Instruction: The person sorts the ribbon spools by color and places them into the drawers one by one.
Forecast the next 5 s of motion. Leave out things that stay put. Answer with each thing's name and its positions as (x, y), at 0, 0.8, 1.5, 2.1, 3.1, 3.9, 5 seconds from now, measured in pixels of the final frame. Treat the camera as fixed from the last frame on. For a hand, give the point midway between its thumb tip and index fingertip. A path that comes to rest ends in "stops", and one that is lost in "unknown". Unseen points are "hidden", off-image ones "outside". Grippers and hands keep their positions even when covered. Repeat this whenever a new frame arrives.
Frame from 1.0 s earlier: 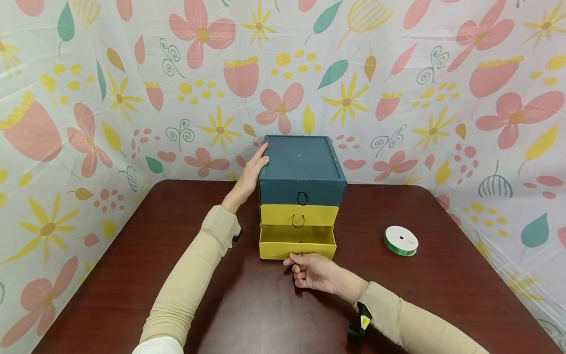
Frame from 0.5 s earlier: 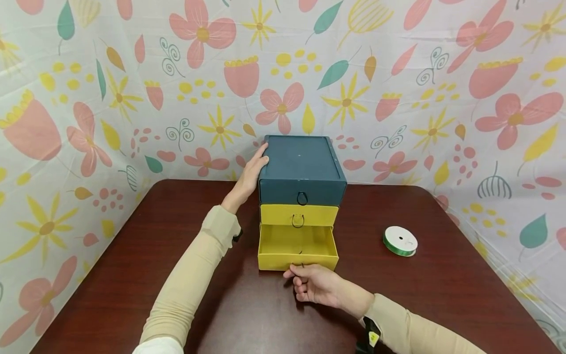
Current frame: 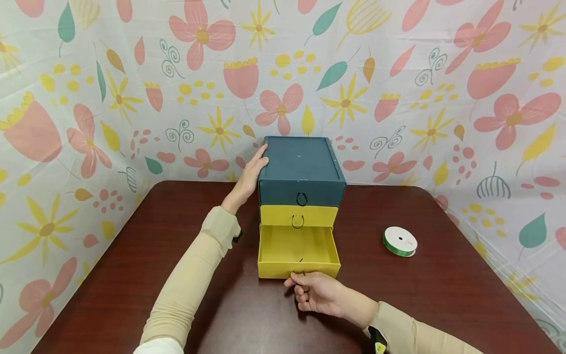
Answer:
green ribbon spool: (400, 241) (400, 241) (400, 241) (400, 241) (386, 240) (357, 236) (310, 243)
right hand: (299, 280) (296, 291) (358, 218) (394, 229) (383, 233) (354, 230) (309, 244)

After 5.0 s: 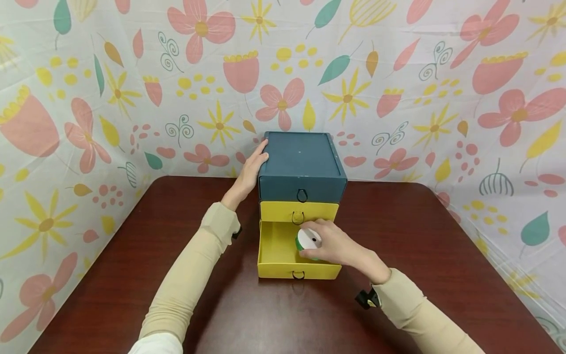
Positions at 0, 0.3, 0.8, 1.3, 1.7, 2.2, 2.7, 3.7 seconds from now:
yellow drawer with black loop handle: (298, 254) (298, 254) (298, 254) (298, 254) (298, 254) (298, 254) (299, 252) (298, 239)
green ribbon spool: (310, 242) (301, 244) (297, 241) stops
right hand: (309, 241) (301, 243) (296, 242) (305, 257) (303, 297) (297, 279) (299, 276) (298, 254)

